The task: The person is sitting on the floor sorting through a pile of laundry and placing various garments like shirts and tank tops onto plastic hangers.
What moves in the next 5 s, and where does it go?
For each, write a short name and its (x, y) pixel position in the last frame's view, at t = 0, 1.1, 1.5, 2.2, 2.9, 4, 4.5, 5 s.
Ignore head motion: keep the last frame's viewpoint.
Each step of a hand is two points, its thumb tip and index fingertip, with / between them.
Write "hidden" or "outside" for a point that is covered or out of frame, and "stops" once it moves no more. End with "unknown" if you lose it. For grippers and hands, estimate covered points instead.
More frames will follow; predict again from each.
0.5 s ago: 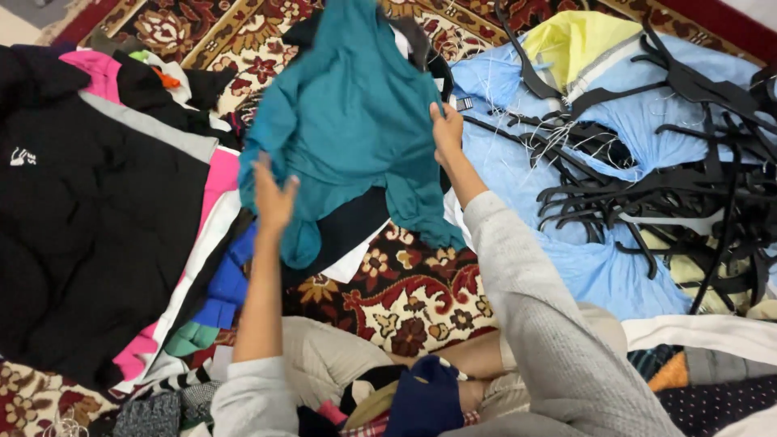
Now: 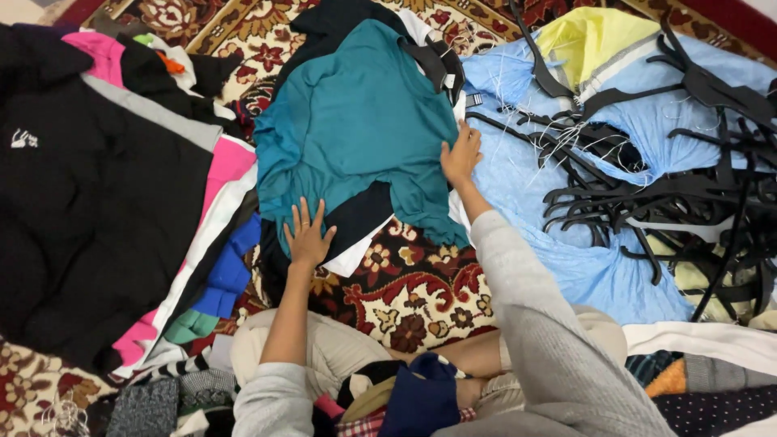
black t-shirt with white logo: (87, 206) (87, 206) (104, 215) (106, 253) (260, 276) (425, 127) (392, 214) (387, 243)
left hand: (334, 227)/(321, 202) (124, 287)/(128, 303) (142, 277)/(154, 282) (194, 307)/(187, 302) (311, 343)/(276, 313) (281, 166)/(266, 152) (317, 280)/(312, 277) (288, 320)/(276, 329)
right hand: (442, 144)/(458, 120) (375, 272)/(364, 262) (370, 284)/(356, 286) (318, 274)/(310, 262) (354, 279)/(342, 273) (627, 159)/(635, 148) (539, 278)/(527, 262) (522, 324)/(518, 308)

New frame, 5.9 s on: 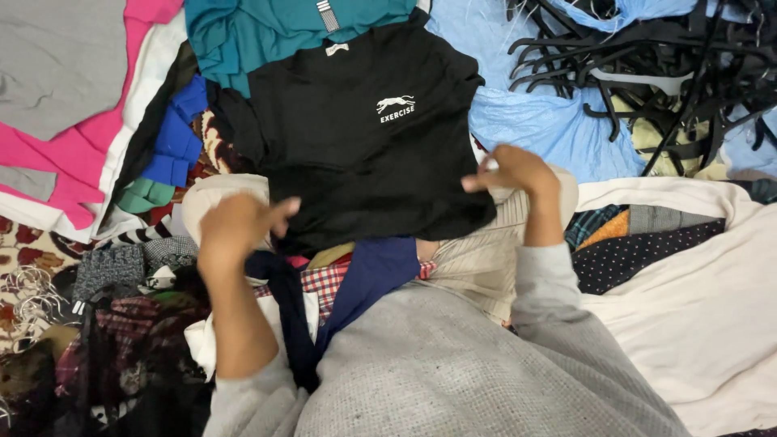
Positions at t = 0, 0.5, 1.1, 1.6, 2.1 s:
left hand: (295, 206)/(279, 237) (344, 161)/(320, 130) stops
right hand: (462, 188)/(482, 172) (416, 169)/(421, 136) (533, 99)/(533, 92) (600, 61)/(598, 67) (544, 53)/(541, 65)

